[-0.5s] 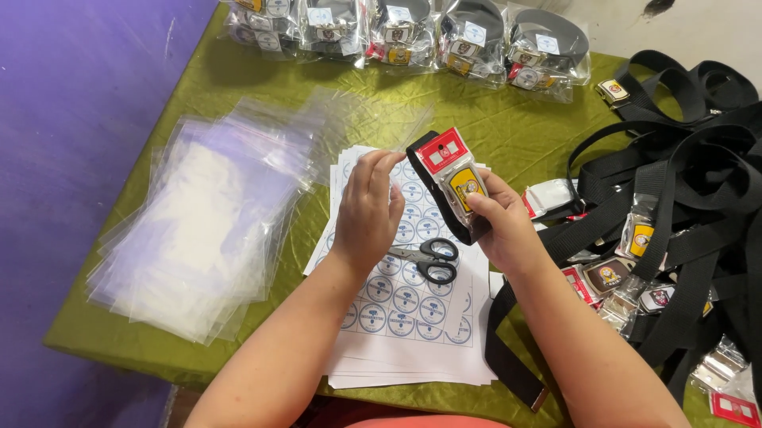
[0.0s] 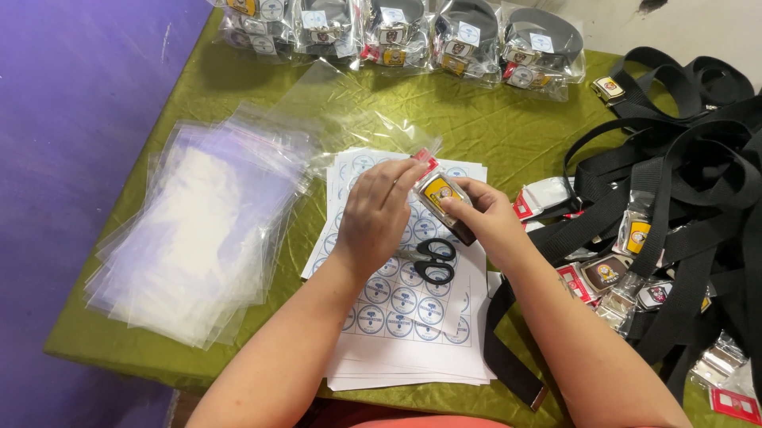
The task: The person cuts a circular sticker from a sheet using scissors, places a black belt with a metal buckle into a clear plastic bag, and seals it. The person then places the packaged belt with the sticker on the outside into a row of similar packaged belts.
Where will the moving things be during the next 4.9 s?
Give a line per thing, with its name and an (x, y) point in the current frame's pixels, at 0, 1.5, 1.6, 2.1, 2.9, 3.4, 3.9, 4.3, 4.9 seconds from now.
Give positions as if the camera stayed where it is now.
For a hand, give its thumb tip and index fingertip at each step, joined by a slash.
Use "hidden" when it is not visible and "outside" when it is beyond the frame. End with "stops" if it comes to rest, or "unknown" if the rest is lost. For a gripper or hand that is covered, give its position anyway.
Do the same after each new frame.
coiled black belt with yellow buckle and red tag: (441, 197) (426, 191) (420, 191) (422, 184) (404, 178) (412, 177) (421, 164) (411, 163) (414, 161)
clear plastic bag: (363, 125) (396, 151) (398, 155) (416, 168) (402, 174) (411, 177) (426, 174) stops
left hand: (400, 191)/(423, 165) (399, 178)/(390, 159) (408, 181)/(395, 159) (443, 210)/(409, 169) (398, 177)/(394, 179) (426, 190)/(424, 189) (455, 213)/(452, 208) (409, 178)/(402, 160) (397, 173)/(384, 155)
right hand: (445, 200)/(440, 184) (426, 209)/(436, 191) (421, 212)/(431, 192) (435, 204)/(436, 187) (415, 224)/(423, 180) (434, 211)/(421, 200) (439, 208)/(433, 188) (417, 217)/(421, 190) (426, 212)/(429, 188)

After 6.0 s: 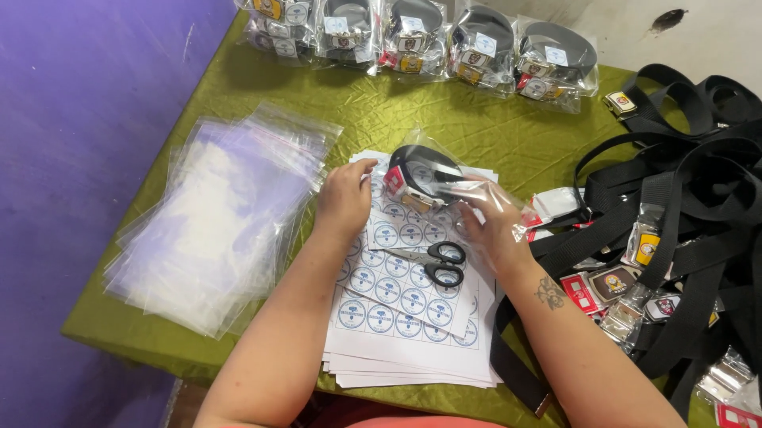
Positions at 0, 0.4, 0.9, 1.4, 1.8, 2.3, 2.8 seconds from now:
coiled black belt with yellow buckle and red tag: (421, 178) (426, 180) (437, 179) (430, 179) (417, 174) (410, 170) (455, 153)
clear plastic bag: (443, 190) (446, 192) (453, 187) (454, 186) (445, 186) (433, 169) (475, 135)
left hand: (367, 180)/(375, 164) (411, 189)/(403, 154) (405, 186)/(405, 169) (427, 198)/(407, 154) (424, 196)/(401, 163) (403, 180)/(377, 151) (351, 158)/(349, 133)
right hand: (446, 199)/(450, 192) (444, 219)/(439, 199) (462, 206)/(472, 187) (471, 200)/(467, 183) (500, 192)/(487, 177) (501, 139)/(492, 153) (482, 34)/(481, 69)

